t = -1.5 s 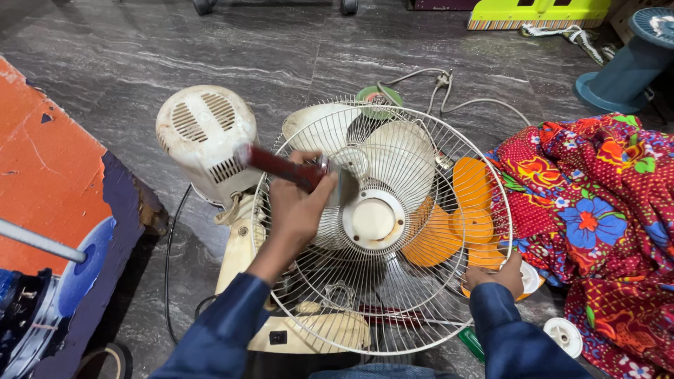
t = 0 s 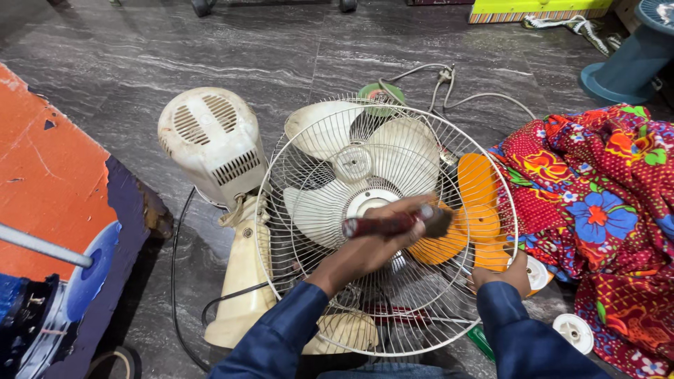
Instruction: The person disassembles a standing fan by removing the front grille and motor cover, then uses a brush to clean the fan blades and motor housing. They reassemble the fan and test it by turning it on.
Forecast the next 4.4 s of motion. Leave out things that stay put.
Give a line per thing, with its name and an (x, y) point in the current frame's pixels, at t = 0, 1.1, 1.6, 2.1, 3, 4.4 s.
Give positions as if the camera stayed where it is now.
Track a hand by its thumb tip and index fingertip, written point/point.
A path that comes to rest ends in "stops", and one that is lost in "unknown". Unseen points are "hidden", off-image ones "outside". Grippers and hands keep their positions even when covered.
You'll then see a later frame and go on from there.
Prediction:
red-handled paintbrush: (405, 223) (371, 211) (398, 233) (381, 229) (335, 254) (316, 256)
left hand: (431, 229)/(440, 193) (397, 208)/(395, 192) (434, 236)/(423, 210) (403, 227)/(401, 235) (332, 231)/(325, 217) (338, 245)/(328, 231)
right hand: (478, 268)/(506, 251) (472, 266)/(502, 248) (470, 268)/(497, 254) (472, 266)/(495, 258) (476, 257)/(505, 248) (459, 280)/(506, 267)

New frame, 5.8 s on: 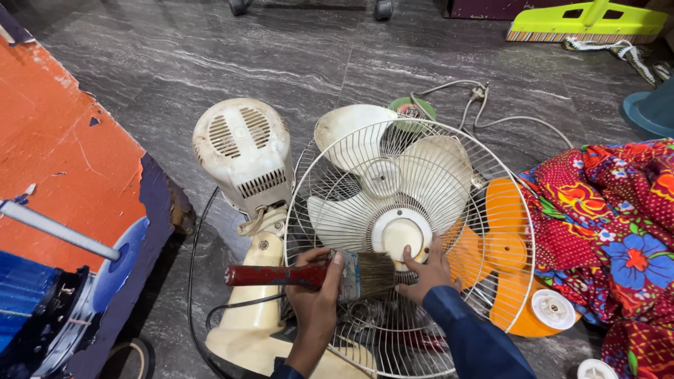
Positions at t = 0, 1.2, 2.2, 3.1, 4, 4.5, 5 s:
red-handled paintbrush: (319, 276) (224, 246) (247, 276) stops
white wire front fan grille with Havells badge: (402, 239) (424, 255) (420, 252) (441, 122) (408, 185) (404, 200) (402, 211)
left hand: (338, 258)/(330, 254) (218, 225)/(192, 233) (341, 243)/(299, 213) (318, 156)/(257, 99) (379, 300)/(428, 290) (356, 308)/(408, 282) (371, 304)/(406, 277)
right hand: (395, 292)/(401, 251) (434, 288)/(441, 263) (484, 353)/(500, 331) (488, 314)/(478, 309) (517, 257)/(527, 242) (416, 264)/(428, 223) (407, 278)/(430, 227)

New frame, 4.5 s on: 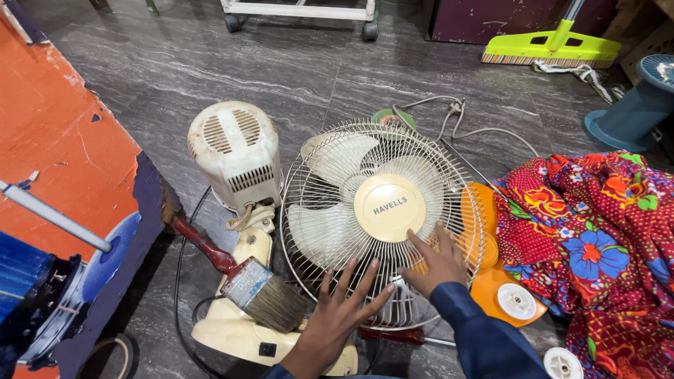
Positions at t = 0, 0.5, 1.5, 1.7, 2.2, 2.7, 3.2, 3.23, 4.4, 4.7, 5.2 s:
red-handled paintbrush: (237, 274) (237, 274) (236, 281) (235, 289) (233, 292) (261, 309) (329, 192) (336, 198) (378, 195) (335, 216) (335, 262)
white wire front fan grille with Havells badge: (389, 207) (387, 219) (386, 223) (383, 227) (381, 224) (378, 224) (379, 219) (380, 219) stops
left hand: (342, 312)/(392, 285) (357, 310)/(391, 282) (267, 299)/(202, 285) (263, 302)/(212, 289) (248, 302)/(236, 285) (277, 324)/(263, 312) (341, 189)/(334, 174) (348, 197)/(341, 181) (387, 193)/(401, 172) (353, 210)/(346, 183) (349, 271)/(338, 239)
right hand: (401, 271)/(412, 230) (392, 285)/(414, 235) (400, 307)/(389, 240) (395, 312)/(386, 242) (392, 303)/(382, 241) (391, 301)/(381, 241) (384, 291)/(381, 234) (383, 290)/(382, 233) (385, 276)/(383, 253) stops

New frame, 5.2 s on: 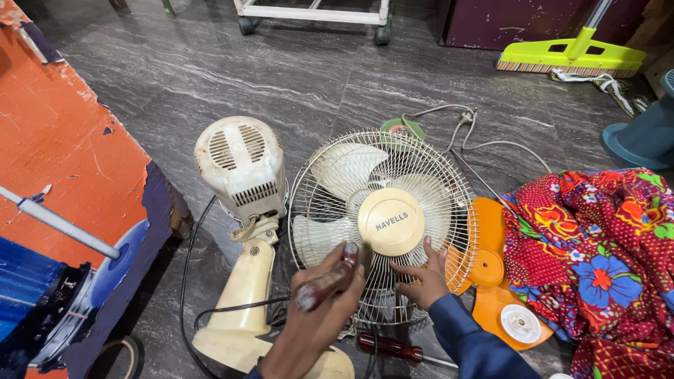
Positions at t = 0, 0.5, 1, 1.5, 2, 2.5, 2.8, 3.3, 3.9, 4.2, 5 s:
red-handled paintbrush: (337, 277) (298, 287) (342, 326) (345, 322) (368, 314) (361, 300) (363, 328) (329, 307) (323, 228) (353, 300) (274, 226)
left hand: (353, 280)/(343, 247) (313, 295)/(312, 245) (339, 326)/(354, 282) (345, 339)/(359, 299) (364, 335)/(382, 298) (374, 300)/(377, 257) (364, 343)/(379, 305) (334, 315)/(338, 281) (341, 220)/(340, 189) (359, 292)/(368, 251) (299, 221)/(290, 187)

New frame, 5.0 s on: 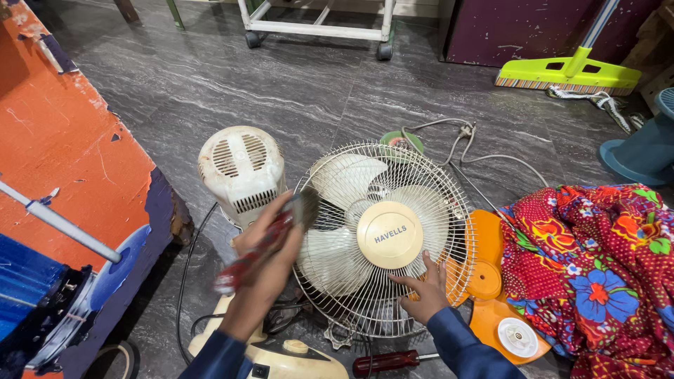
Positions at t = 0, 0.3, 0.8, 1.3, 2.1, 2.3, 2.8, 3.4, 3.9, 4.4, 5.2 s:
red-handled paintbrush: (274, 234) (290, 240) (334, 215) (428, 263) (359, 300) (347, 315) (329, 295) (309, 242) (326, 248) (327, 279) (324, 305)
left hand: (298, 230)/(290, 196) (309, 236)/(301, 205) (346, 214)/(350, 182) (431, 268)/(458, 238) (365, 305)/(370, 258) (359, 309)/(373, 270) (350, 291)/(352, 261) (332, 239)/(321, 245) (344, 257)/(345, 239) (342, 276)/(339, 246) (341, 296)/(344, 262)
right hand: (398, 300)/(390, 275) (398, 299)/(388, 274) (397, 295)/(389, 272) (392, 288)/(421, 254) (390, 306)/(387, 272) (392, 303)/(389, 272) (399, 322)/(395, 278) (398, 325)/(394, 280) (398, 315)/(397, 278) (394, 310)/(394, 282) (398, 309)/(396, 282)

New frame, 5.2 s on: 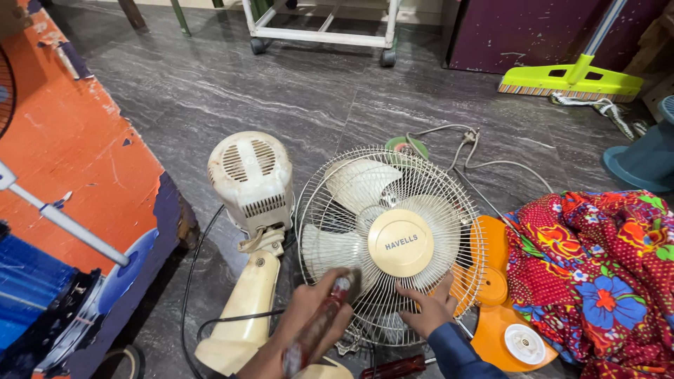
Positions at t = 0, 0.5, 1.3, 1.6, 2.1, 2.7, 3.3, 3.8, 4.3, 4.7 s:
red-handled paintbrush: (329, 311) (356, 335) (347, 335) (353, 346) (356, 352) stops
left hand: (345, 301)/(348, 267) (362, 335)/(356, 292) (339, 340)/(332, 294) (341, 327)/(331, 297) (318, 270)/(304, 260) (305, 179)/(242, 137) (297, 183)/(232, 142) (296, 186)/(232, 146) (301, 184)/(244, 139) (286, 189)/(230, 142)

